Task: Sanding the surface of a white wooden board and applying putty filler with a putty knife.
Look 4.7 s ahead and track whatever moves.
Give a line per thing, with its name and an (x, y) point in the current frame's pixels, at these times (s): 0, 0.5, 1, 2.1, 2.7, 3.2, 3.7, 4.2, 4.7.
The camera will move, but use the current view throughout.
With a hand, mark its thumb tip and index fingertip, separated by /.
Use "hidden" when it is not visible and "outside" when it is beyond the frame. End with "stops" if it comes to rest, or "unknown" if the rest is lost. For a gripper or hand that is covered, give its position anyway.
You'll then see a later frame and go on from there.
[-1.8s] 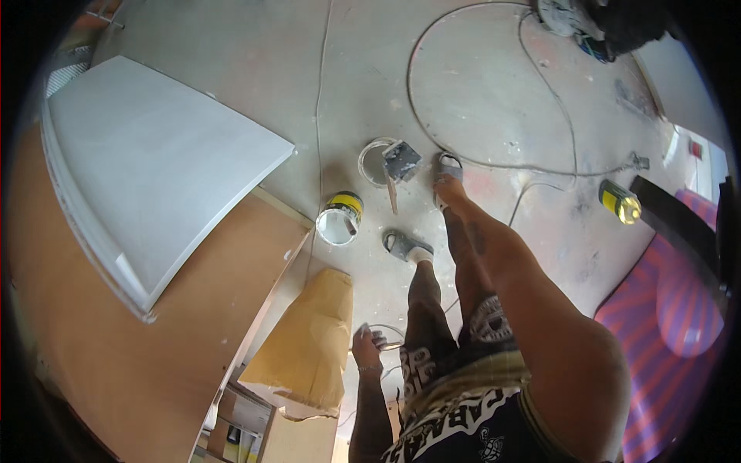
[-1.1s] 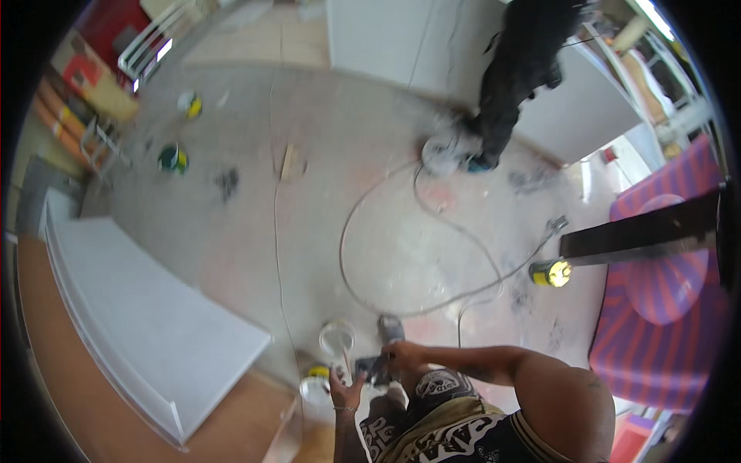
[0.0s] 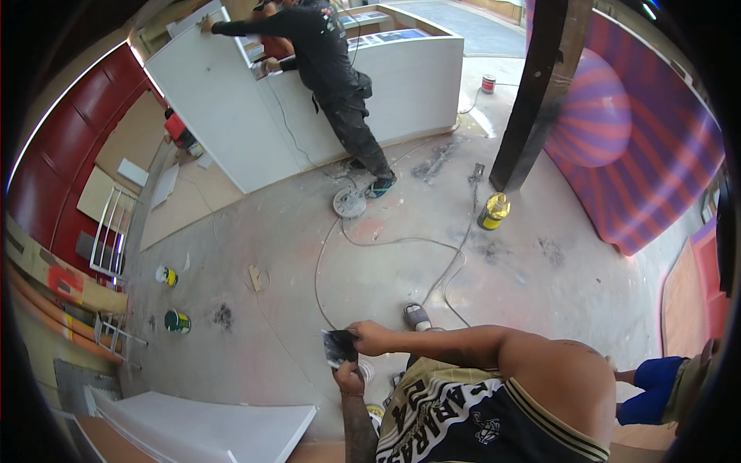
shiny steel putty scraper: (337, 348) (347, 273) (321, 274) (245, 294) (209, 291) (223, 313) (207, 296) (199, 264) (210, 309)
dark steel putty scraper: (344, 340) (359, 270) (338, 251) (235, 253) (221, 266) (208, 263) (194, 259) (197, 260) (216, 281)
left hand: (352, 366)/(352, 363) (356, 292)/(354, 284) (334, 276)/(333, 266) (239, 290)/(241, 295) (218, 284)/(206, 291) (224, 317)/(223, 315) (216, 284)/(217, 280) (202, 267)/(203, 274) (212, 305)/(220, 307)
right hand: (356, 348)/(345, 342) (370, 264)/(356, 256) (346, 255)/(336, 247) (246, 258)/(242, 258) (215, 264)/(217, 261) (205, 260)/(208, 264) (196, 254)/(190, 260) (198, 254)/(201, 256) (212, 273)/(215, 276)

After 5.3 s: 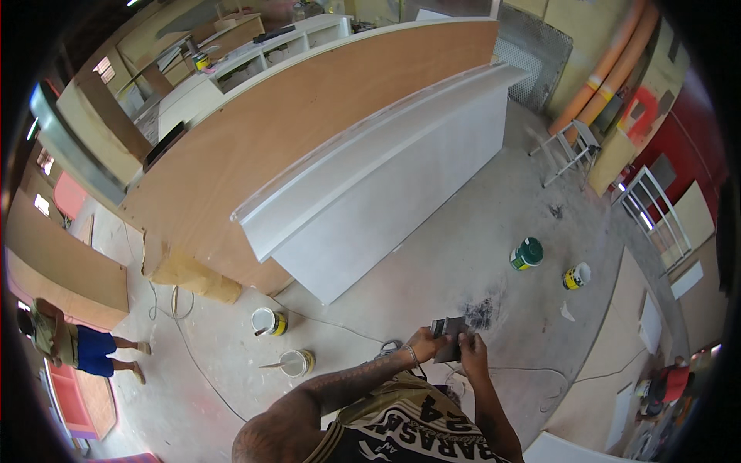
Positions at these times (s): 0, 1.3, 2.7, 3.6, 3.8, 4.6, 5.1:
shiny steel putty scraper: (441, 330) (460, 286) (368, 285) (361, 274) (350, 292) (345, 284) (351, 282)
green bucket with green lid: (527, 253) (521, 264) (401, 319) stops
left hand: (452, 337)/(438, 347) (465, 285)/(461, 293) (365, 287)/(362, 284) (361, 276)/(358, 274) (348, 294)/(345, 291) (342, 289)/(338, 286) (351, 289)/(350, 282)
right hand: (462, 334)/(462, 341) (547, 271)/(546, 273) (405, 339)/(406, 340) (383, 260)/(389, 252) (358, 212)/(367, 201) (400, 198)/(408, 194) (304, 255)/(298, 245)

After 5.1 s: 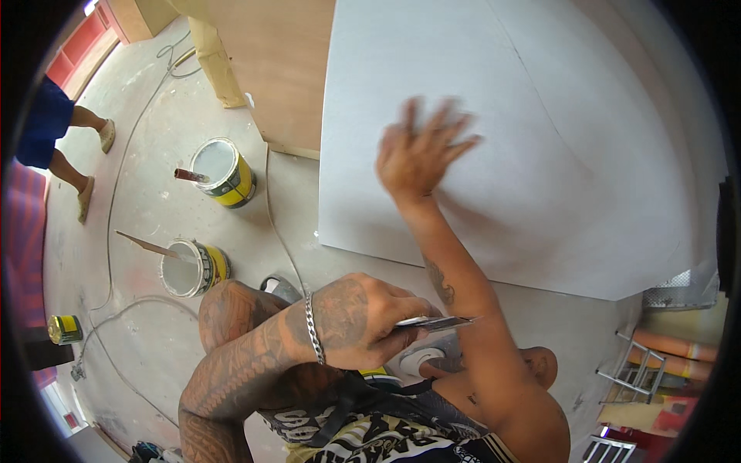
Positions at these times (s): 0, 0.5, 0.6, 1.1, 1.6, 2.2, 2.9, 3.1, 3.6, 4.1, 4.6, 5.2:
shiny steel putty scraper: (433, 322) (413, 319) (427, 324) hidden hidden hidden (375, 305) (401, 309) (399, 310) (397, 305) (393, 304) (410, 306)
left hand: (413, 337)/(431, 318) (385, 327)/(402, 311) (394, 335)/(416, 318) (375, 344)/(382, 334) (355, 341)/(364, 330) (344, 340)/(352, 330) (360, 318)/(361, 312) (382, 316)/(378, 312) (386, 315)/(384, 303) (381, 313)/(385, 298) (378, 308)/(387, 296) (398, 310)/(405, 298)
right hand: (392, 130)/(414, 97) (490, 192)/(494, 176) (568, 206)/(585, 207) (439, 127)/(458, 93) (379, 235)/(358, 221) (361, 260)/(346, 253) (379, 186)/(357, 168) (403, 92)/(389, 50) (616, 136)/(643, 126) (478, 144)/(482, 120) (610, 98)/(647, 115) (610, 98)/(652, 116)

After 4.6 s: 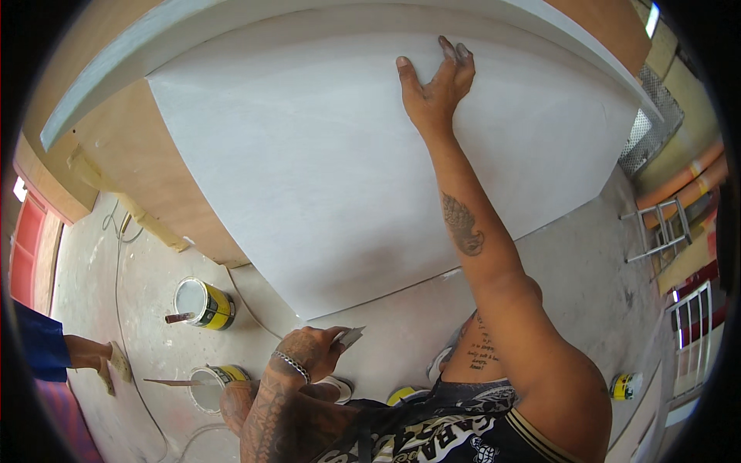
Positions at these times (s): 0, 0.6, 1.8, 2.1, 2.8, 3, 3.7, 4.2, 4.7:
shiny steel putty scraper: (350, 337) (367, 331) (348, 339) (352, 340) (370, 336) (367, 334) (318, 309) (393, 254) (415, 287)
dark steel putty scraper: hidden hidden hidden hidden hidden hidden hidden (408, 258) (436, 295)
left hand: (338, 346)/(344, 334) (357, 339)/(361, 327) (339, 347)/(345, 335) (343, 351)/(349, 336) (358, 349)/(367, 340) (355, 349)/(364, 334) (315, 328)/(319, 322) (156, 376)/(162, 360) (253, 459)/(265, 449)
right hand: (401, 64)/(442, 44) (401, 64)/(445, 40) (412, 62)/(450, 51) (436, 62)/(467, 49) (240, 192)/(210, 173) (216, 137)/(185, 101) (368, 306)/(361, 298) (418, 263)/(406, 243) (445, 295)/(440, 279)

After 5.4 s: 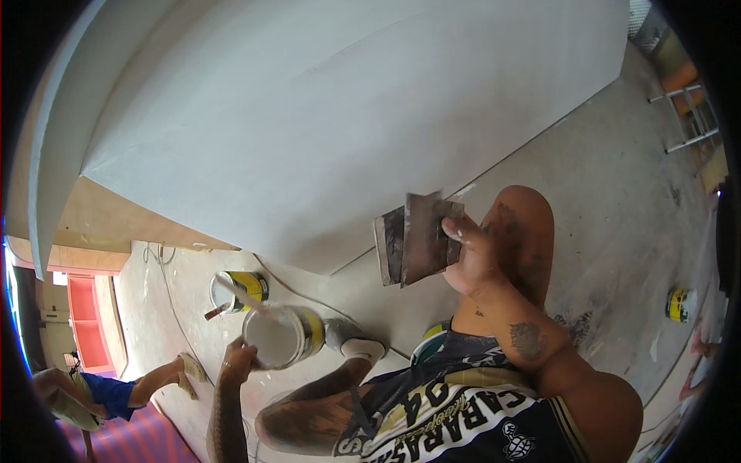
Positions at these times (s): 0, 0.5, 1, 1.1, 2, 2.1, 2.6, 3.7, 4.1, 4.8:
shiny steel putty scraper: (393, 244) (484, 225) (463, 231) (462, 231) (363, 241) (362, 237) (426, 246) (440, 236) (444, 237) (456, 244)
dark steel putty scraper: (430, 237) (509, 229) (490, 238) (488, 237) (492, 213) (511, 222) (498, 256) (508, 277) (499, 270) (509, 287)
open yellow-labelled can of putty: (282, 337) (413, 257) (459, 228) (457, 226) (474, 233) stops
wooden stirring stick: (247, 299) (389, 221) (480, 182) (481, 181) (469, 193) (469, 193) (484, 208) (517, 225) (505, 219) (523, 246)
left hand: (255, 351)/(259, 341) (401, 278)/(392, 273) (460, 250)/(452, 242) (462, 250)/(455, 243) (336, 248)/(341, 242) (344, 238)/(349, 233) (416, 239)/(418, 240) (440, 223)/(438, 222) (436, 221)/(435, 223) (454, 227)/(453, 231)
right hand: (443, 225)/(429, 207) (532, 229)/(520, 216) (515, 233)/(503, 217) (512, 232)/(501, 217) (505, 204)/(503, 188) (513, 195)/(509, 185) (474, 217)/(483, 210) (514, 217)/(522, 212) (494, 223)/(503, 227) (518, 229)/(525, 223)

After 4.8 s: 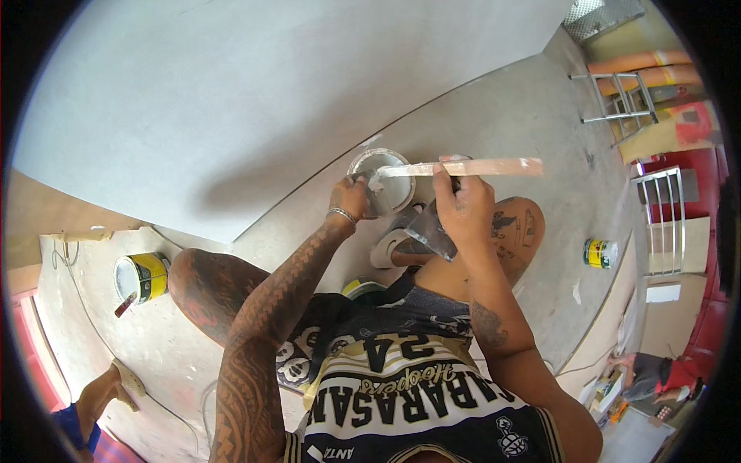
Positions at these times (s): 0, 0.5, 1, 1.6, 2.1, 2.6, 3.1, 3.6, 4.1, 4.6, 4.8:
shiny steel putty scraper: (364, 194) (339, 143) (304, 207) (213, 210) (206, 200) (118, 250) (82, 286) (88, 257) stops
dark steel putty scraper: (432, 229) (385, 197) (378, 121) (298, 198) (296, 90) (189, 194) (103, 207) hidden hidden hidden hidden
wooden stirring stick: (461, 168) (376, 230) (376, 230) (376, 230) (376, 230) (376, 230) (376, 230) (376, 230) (376, 230) hidden hidden
left hand: (361, 176)/(359, 181) (326, 167)/(340, 137) (286, 240)/(293, 216) (183, 210)/(206, 190) (193, 236)/(200, 212) (102, 261)/(113, 236) (75, 299)/(77, 281) (79, 273)/(82, 257) stops
right hand: (437, 168)/(443, 163) (407, 186)/(394, 182) (397, 111)/(373, 108) (335, 204)/(291, 198) (332, 98)/(303, 69) (229, 186)/(183, 195) (127, 190)/(107, 214) unknown

